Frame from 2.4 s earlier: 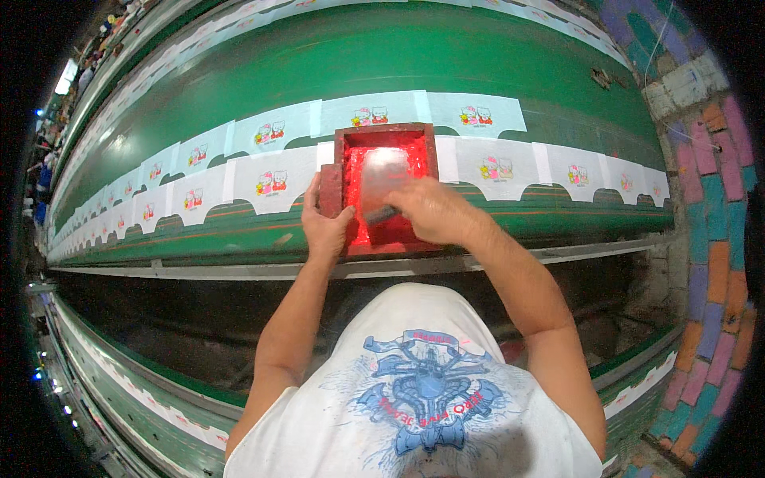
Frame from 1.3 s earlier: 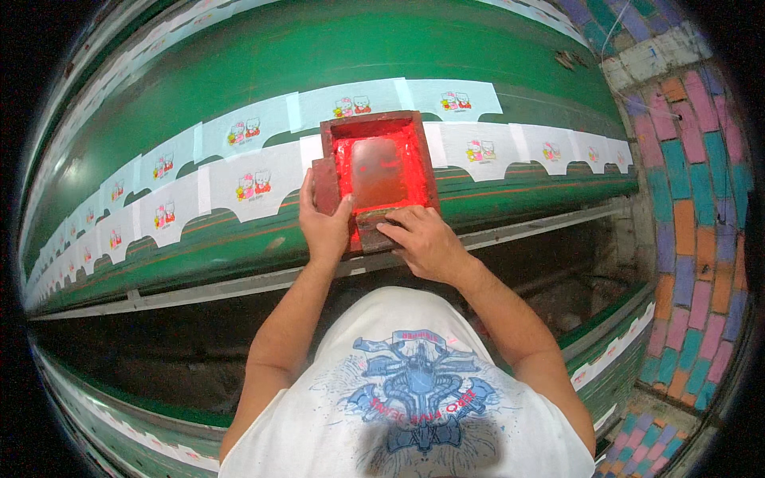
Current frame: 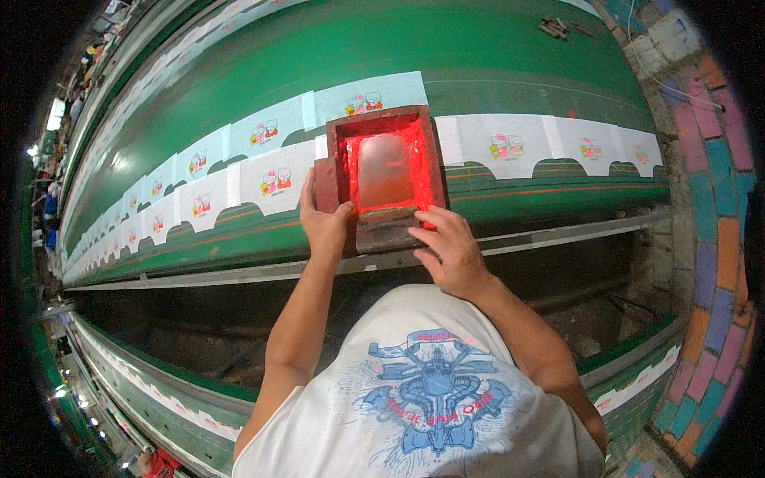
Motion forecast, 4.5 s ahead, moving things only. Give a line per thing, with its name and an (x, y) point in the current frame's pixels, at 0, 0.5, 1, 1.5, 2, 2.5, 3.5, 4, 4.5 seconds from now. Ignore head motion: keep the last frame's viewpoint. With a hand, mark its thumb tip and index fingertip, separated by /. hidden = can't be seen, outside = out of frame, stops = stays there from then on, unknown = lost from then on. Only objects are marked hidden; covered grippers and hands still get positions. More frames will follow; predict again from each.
red-inked wooden printing screen: (385, 176) (391, 177) (392, 178) (392, 179) (390, 173) (497, 163) (504, 166) (504, 166) (497, 169)
dark wooden squeegee: (387, 229) (397, 224) (385, 148) (390, 208) (400, 229) (505, 215) (517, 210) (506, 151) (507, 187)
left hand: (350, 203)/(314, 170) (359, 201)/(323, 168) (361, 202)/(326, 169) (352, 190)/(328, 168) (358, 198)/(321, 164) (461, 186)/(424, 147) (476, 184)/(439, 149) (461, 173)/(437, 150) (452, 177)/(427, 154)
right hand: (418, 256)/(413, 229) (416, 226)/(396, 212) (403, 140)/(381, 126) (413, 221)/(387, 201) (430, 243)/(430, 213) (532, 228)/(537, 202) (533, 216)/(518, 201) (520, 143)/(503, 133) (521, 198)/(505, 183)

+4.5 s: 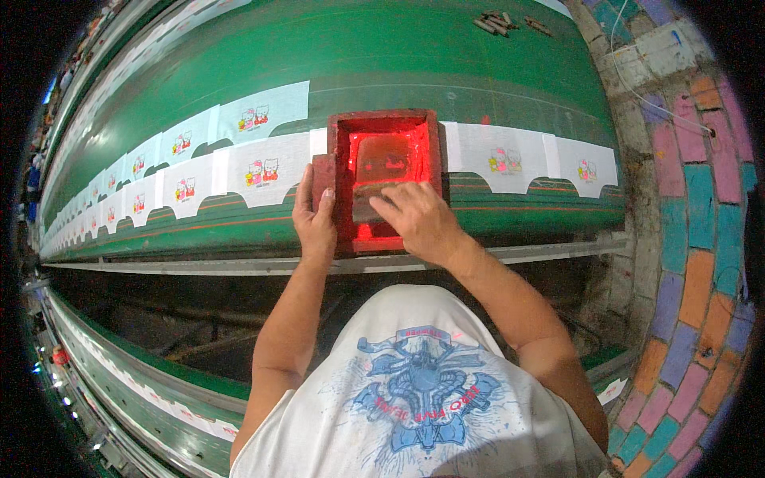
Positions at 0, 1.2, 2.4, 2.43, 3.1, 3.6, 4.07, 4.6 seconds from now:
red-inked wooden printing screen: (385, 180) (449, 165) (494, 177) (494, 177) (498, 178) (487, 182) (492, 178) (504, 175)
dark wooden squeegee: (379, 203) (452, 228) (505, 227) (505, 225) (504, 191) (494, 164) (498, 219) (508, 229)
left hand: (329, 190)/(309, 165) (412, 191)/(376, 146) (465, 202)/(430, 159) (465, 203)/(430, 159) (463, 192)/(432, 159) (443, 188)/(417, 165) (456, 189)/(423, 161) (462, 204)/(432, 159)
right hand: (396, 216)/(378, 199) (479, 242)/(487, 217) (522, 238)/(511, 220) (523, 236)/(512, 218) (525, 189)/(509, 174) (512, 172)/(495, 157) (511, 231)/(499, 215) (537, 240)/(541, 213)

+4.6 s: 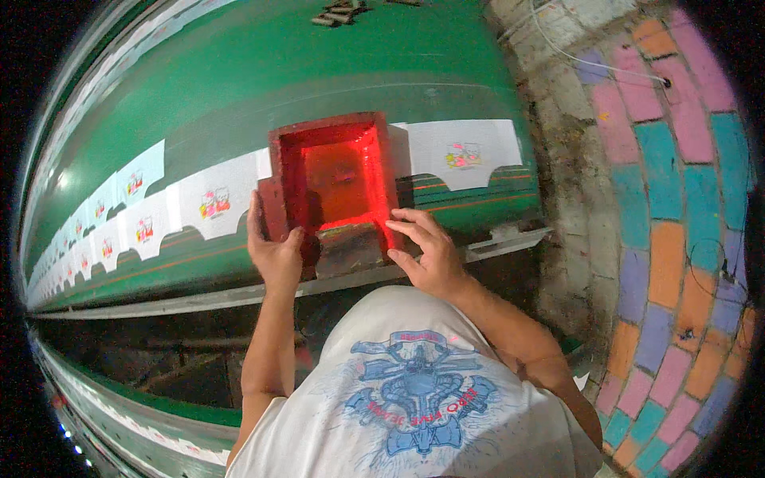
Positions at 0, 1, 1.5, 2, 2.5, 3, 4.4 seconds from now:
red-inked wooden printing screen: (336, 189) (463, 173) (447, 174) (456, 174) (463, 174) (463, 162) (471, 174)
dark wooden squeegee: (349, 249) (469, 224) (469, 223) (475, 218) (460, 153) (469, 218) (473, 221)
left hand: (300, 229)/(258, 191) (424, 203)/(382, 162) (421, 205)/(378, 165) (427, 203)/(386, 163) (423, 191)/(392, 164) (426, 176)/(401, 154) (431, 180)/(394, 156)
right hand: (390, 256)/(387, 224) (503, 244)/(507, 221) (487, 237)/(474, 224) (492, 215)/(476, 204) (480, 160)/(456, 146) (486, 234)/(468, 214) (518, 210)/(512, 203)

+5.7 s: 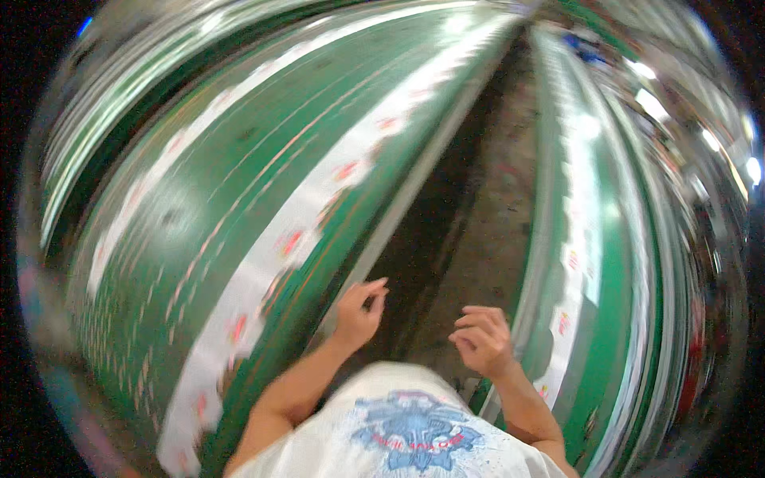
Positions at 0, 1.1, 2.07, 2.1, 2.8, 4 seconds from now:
white printed fabric piece: (195, 409) (195, 409) (219, 404) (216, 401) (174, 371) hidden
left hand: (382, 296)/(384, 281) (203, 466)/(187, 463) (157, 450)/(146, 439) (155, 446)/(144, 436) (133, 414)/(121, 413) (473, 450)/(486, 438)
right hand: (455, 336)/(458, 336) (223, 425)/(217, 425) (189, 417)/(180, 412) (183, 407)/(176, 401) (220, 434)/(201, 427) outside

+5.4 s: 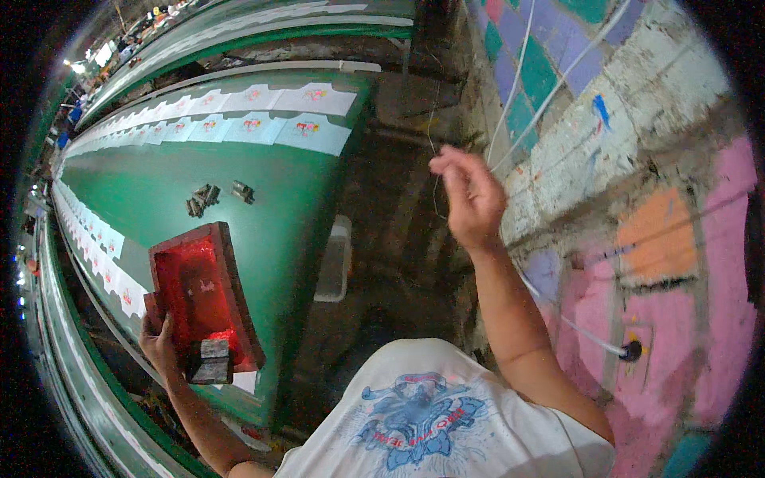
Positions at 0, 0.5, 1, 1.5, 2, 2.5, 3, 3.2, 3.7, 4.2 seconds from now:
red-inked wooden printing screen: (206, 301) (225, 219) (251, 194) (308, 116) (313, 95) (351, 110) (362, 120) (334, 112) (326, 112) (322, 119)
dark wooden squeegee: (212, 362) (238, 269) (272, 218) (347, 112) (349, 94) (386, 87) (382, 91) (352, 86) (337, 87) (335, 81)
left hand: (167, 315)/(158, 304) (190, 237)/(180, 236) (217, 206)/(204, 210) (290, 131)/(275, 143) (317, 108)/(287, 121) (377, 107)/(368, 124) (392, 105)/(407, 124) (361, 98)/(374, 115) (345, 98)/(359, 114) (340, 97)/(354, 114)
right hand: (449, 168)/(440, 154) (430, 24)/(397, 32) (324, 137)/(302, 128) (364, 78)/(333, 83) (348, 65)/(321, 69) (362, 64)/(333, 81) (350, 80)/(338, 89) (326, 81)/(312, 92) (309, 79)/(298, 91) (327, 70)/(328, 74)

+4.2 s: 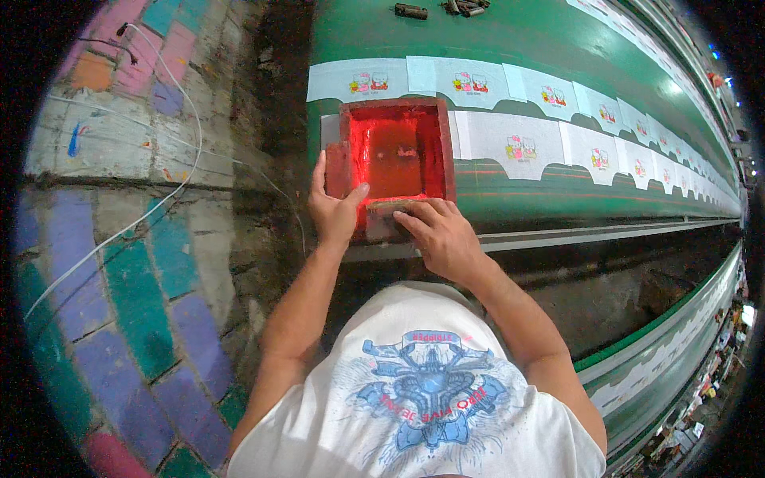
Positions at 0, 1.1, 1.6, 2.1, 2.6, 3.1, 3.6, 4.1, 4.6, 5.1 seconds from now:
red-inked wooden printing screen: (396, 167) (400, 168) (397, 165) (407, 158) (515, 163) (509, 163) (512, 162) (513, 165) (513, 164) (519, 162)
dark wooden squeegee: (392, 220) (397, 136) (395, 218) (412, 218) (515, 214) (520, 213) (519, 208) (514, 136) (519, 199) (521, 211)
left hand: (365, 185)/(325, 152) (364, 182)/(332, 153) (365, 183)/(329, 152) (375, 184)/(335, 144) (480, 181)/(447, 140) (485, 179)/(451, 139) (482, 171)/(452, 139) (471, 163)/(452, 139) (478, 165)/(453, 141) (484, 178)/(455, 139)
right hand: (418, 240)/(398, 212) (415, 141)/(392, 120) (414, 234)/(388, 210) (453, 226)/(458, 201) (545, 226)/(551, 205) (530, 238)/(530, 216) (535, 217)/(521, 197) (530, 143)/(511, 121) (532, 214)/(517, 190) (543, 220)/(548, 197)

